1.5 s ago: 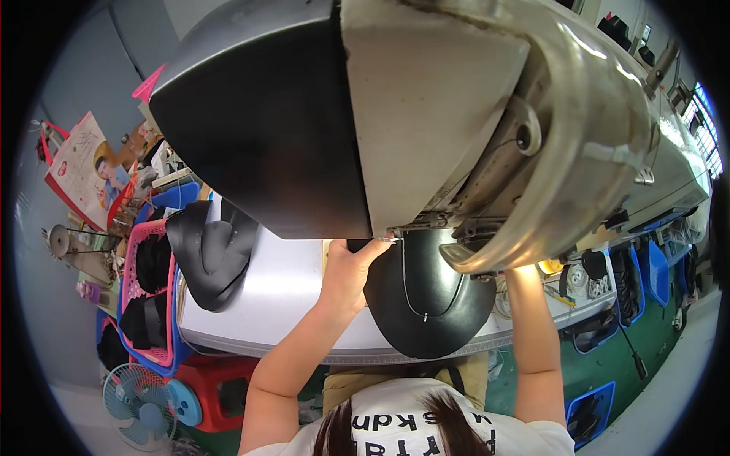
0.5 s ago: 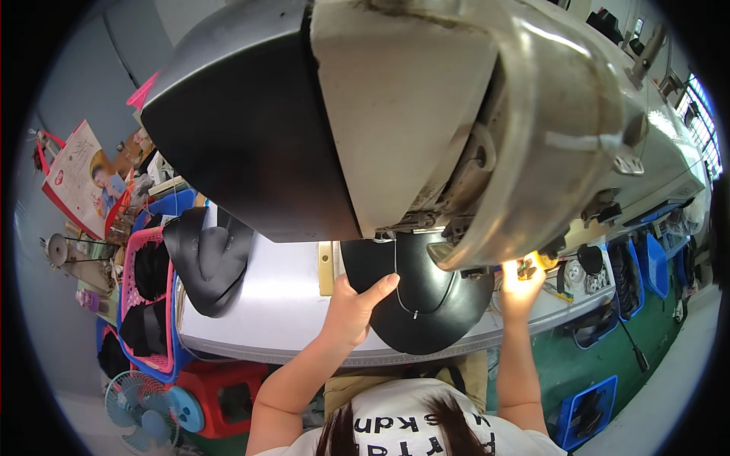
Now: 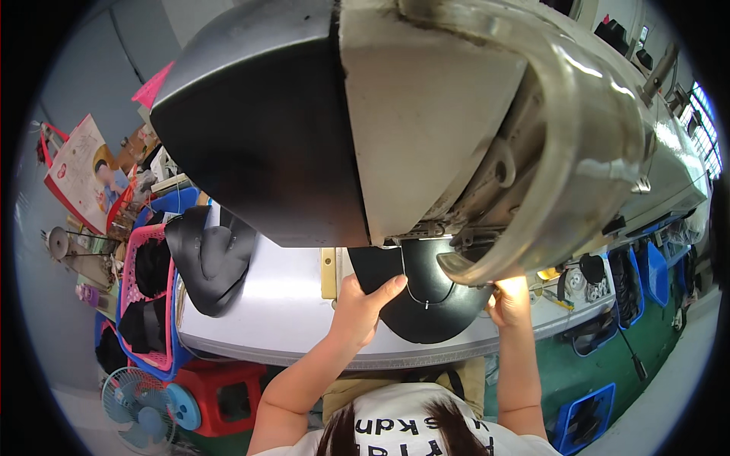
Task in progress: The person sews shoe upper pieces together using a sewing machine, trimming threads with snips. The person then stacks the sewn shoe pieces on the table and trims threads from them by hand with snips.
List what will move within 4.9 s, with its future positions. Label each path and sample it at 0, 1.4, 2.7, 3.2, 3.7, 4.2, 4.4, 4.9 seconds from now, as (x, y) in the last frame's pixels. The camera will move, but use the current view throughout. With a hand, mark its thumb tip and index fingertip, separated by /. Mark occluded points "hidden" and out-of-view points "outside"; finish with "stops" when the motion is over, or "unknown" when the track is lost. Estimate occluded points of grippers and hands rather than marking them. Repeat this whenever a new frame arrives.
black leather shoe upper: (424, 287) (419, 268) (443, 279) (432, 281) (419, 283) (411, 289) (404, 286) (393, 284)
yellow-handled thread snips: hidden hidden (471, 329) (460, 363) hidden hidden hidden hidden
left hand: (402, 279)/(397, 270) (405, 276)/(401, 273) (407, 269)/(411, 277) (421, 269)/(421, 272) (409, 269)/(405, 266) (406, 302)/(401, 287) (398, 299)/(392, 282) (391, 295)/(387, 280)
right hand: (492, 272)/(493, 257) (504, 246)/(500, 229) (444, 316)/(438, 333) (439, 362)/(430, 363) (509, 247)/(515, 235) (513, 244)/(524, 245) (515, 246)/(522, 240) (509, 248)/(517, 239)

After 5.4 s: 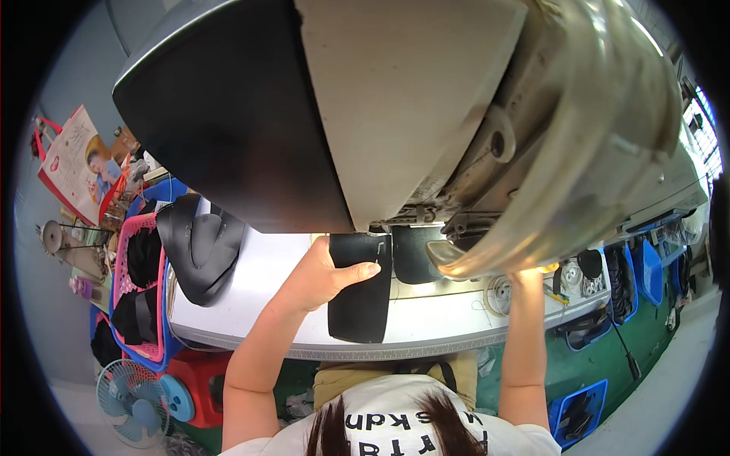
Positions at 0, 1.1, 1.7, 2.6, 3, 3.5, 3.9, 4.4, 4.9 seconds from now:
black leather shoe upper: (370, 271) (374, 260) outside (316, 112) (316, 112) hidden hidden hidden hidden
black leather shoe upper: (200, 247) (200, 247) (200, 247) (211, 234) (203, 263) (364, 322) (416, 295) (418, 289) (416, 284)
yellow-handled thread snips: hidden (464, 263) (457, 274) (450, 285) (434, 293) (437, 286) hidden hidden hidden
left hand: (379, 269)/(374, 251) (363, 136)/(365, 124) (349, 11)/(343, 8) (202, 241)/(180, 246) (190, 248)/(187, 230) (334, 295)/(333, 275) (377, 246)/(373, 232) (379, 236)/(371, 215) (381, 243)/(374, 225)
right hand: (508, 233)/(516, 229) (477, 223)/(468, 229) (422, 295)/(422, 288) (437, 284)/(431, 285) (425, 289)/(419, 286) (409, 294)/(416, 279) (458, 228)/(461, 222) (466, 226)/(461, 223) (467, 226)/(468, 217)

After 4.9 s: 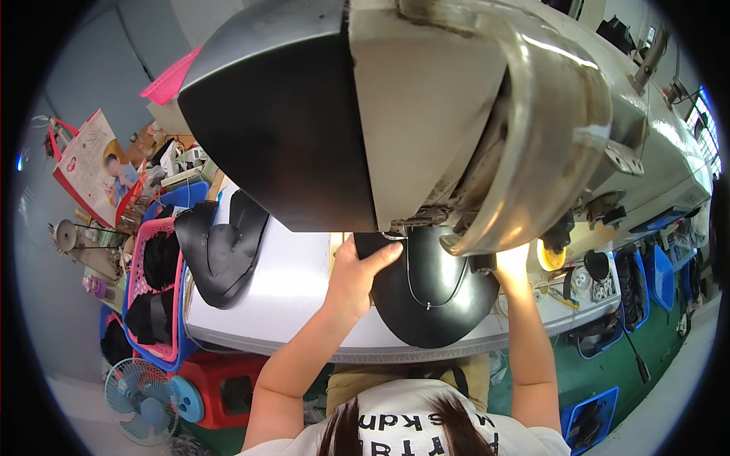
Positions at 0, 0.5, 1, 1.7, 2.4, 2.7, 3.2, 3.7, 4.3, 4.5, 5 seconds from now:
black leather shoe upper: (431, 285) (425, 285) (433, 279) (428, 268) (423, 257) (424, 257) (444, 268) (445, 278) (419, 271) (421, 275) (406, 272)
yellow-handled thread snips: hidden (506, 262) hidden hidden hidden hidden (490, 314) (468, 333) hidden hidden hidden
left hand: (397, 247)/(391, 229) (407, 281)/(401, 268) (410, 274)/(405, 263) (412, 274)/(410, 269) (410, 258)/(406, 260) (399, 253)/(394, 252) (398, 252)/(402, 257) (439, 269)/(437, 268) (414, 267)/(411, 261) (414, 285)/(410, 268) (403, 299)/(391, 260)
right hand: (479, 231)/(480, 222) (489, 247)/(497, 242) (503, 261)/(502, 252) (510, 250)/(510, 238) (511, 252)/(509, 240) (490, 276)/(492, 266) (465, 307)/(467, 296) (443, 320)/(432, 325) (498, 363)/(492, 356) (510, 247)/(511, 238) (512, 244)/(519, 236)

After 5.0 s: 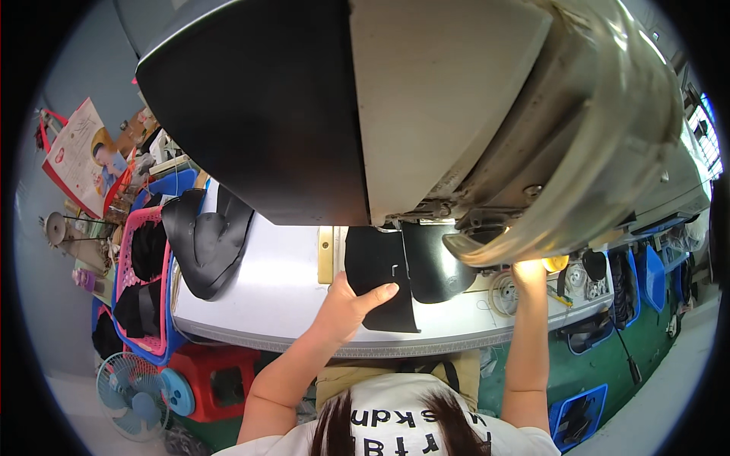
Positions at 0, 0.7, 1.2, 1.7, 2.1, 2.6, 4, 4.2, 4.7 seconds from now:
black leather shoe upper: (401, 269) (395, 256) (375, 261) (297, 9) (312, 97) (292, 117) (292, 117) (340, 100) (356, 98)
yellow-handled thread snips: hidden hidden hidden (472, 258) (455, 270) (453, 274) (459, 275) stops
left hand: (395, 294)/(384, 253) (389, 257)/(383, 229) (341, 189)/(347, 181) (313, 7)/(315, 7) (385, 95)/(381, 99) (251, 187)/(259, 195) outside (351, 109)/(364, 99) (387, 127)/(390, 107)
right hand: (507, 238)/(514, 231) (515, 219)/(513, 215) (505, 232)/(497, 224) (472, 242)/(449, 235) (435, 273)/(432, 274) (436, 273)/(435, 275) (442, 272)/(441, 276) stops

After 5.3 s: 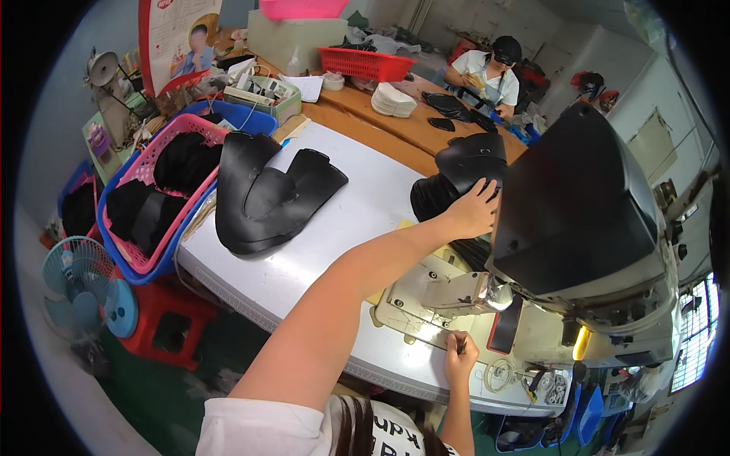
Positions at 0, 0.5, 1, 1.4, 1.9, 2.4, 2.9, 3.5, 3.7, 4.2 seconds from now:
black leather shoe upper: (271, 196) (271, 196) (279, 198) (269, 206) (453, 383) (513, 351) (499, 342) (502, 343) (502, 342) (529, 341)
yellow-handled thread snips: (461, 344) (452, 341) (450, 343) (445, 343) (444, 356) hidden hidden hidden hidden (529, 343)
left hand: (495, 226)/(500, 208) (324, 202)/(312, 173) (251, 192)/(220, 179) (237, 180)/(224, 162) (361, 336)/(367, 314) (451, 305)/(450, 290) (464, 289)/(462, 270) (467, 290)/(462, 271) (472, 290)/(465, 269) (466, 314)/(460, 305)
right hand: (452, 337)/(451, 340) (447, 337)/(447, 338) (446, 337)/(447, 338) (442, 341)/(443, 338) (434, 350)/(444, 337) (495, 317)/(492, 316) (500, 310)/(498, 310) (511, 307)/(506, 302) (504, 310)/(500, 305) (526, 325)/(531, 319)

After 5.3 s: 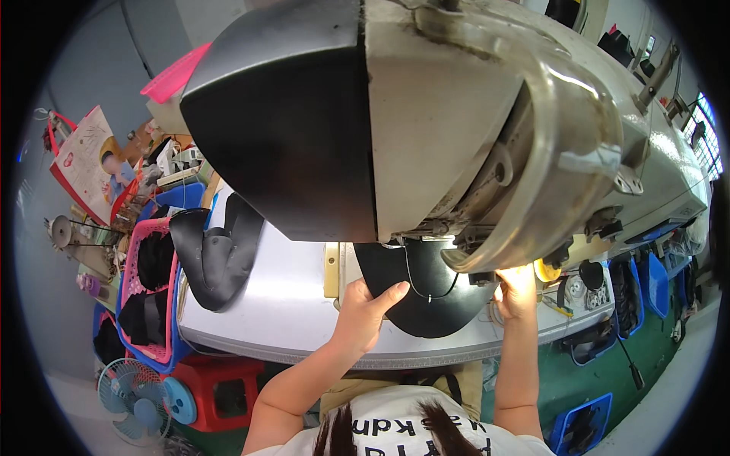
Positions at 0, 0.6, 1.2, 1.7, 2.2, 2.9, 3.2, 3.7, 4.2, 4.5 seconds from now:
black leather shoe upper: (427, 285) (423, 275) (420, 269) (421, 266) (444, 273) (434, 280) (428, 289) (419, 282) (407, 283) (406, 286)
yellow-handled thread snips: hidden hidden hidden hidden (490, 316) (449, 357) (468, 374) (524, 277) (522, 264) (524, 267)
left hand: (405, 284)/(405, 276) (408, 279)/(408, 270) (406, 269)/(404, 272) (401, 266)/(399, 267) (385, 246)/(386, 244) (424, 274)/(425, 284) (414, 272)/(413, 280) (404, 268)/(399, 262) (391, 281)/(389, 268) (396, 295)/(393, 279)
right hand: (496, 263)/(501, 247) (510, 252)/(504, 243) (506, 255)/(501, 244) (490, 277)/(489, 274) (465, 311)/(471, 293) (421, 359)/(412, 359) (441, 379)/(432, 378) (505, 268)/(507, 257) (502, 258)/(516, 248) (503, 255)/(516, 247)

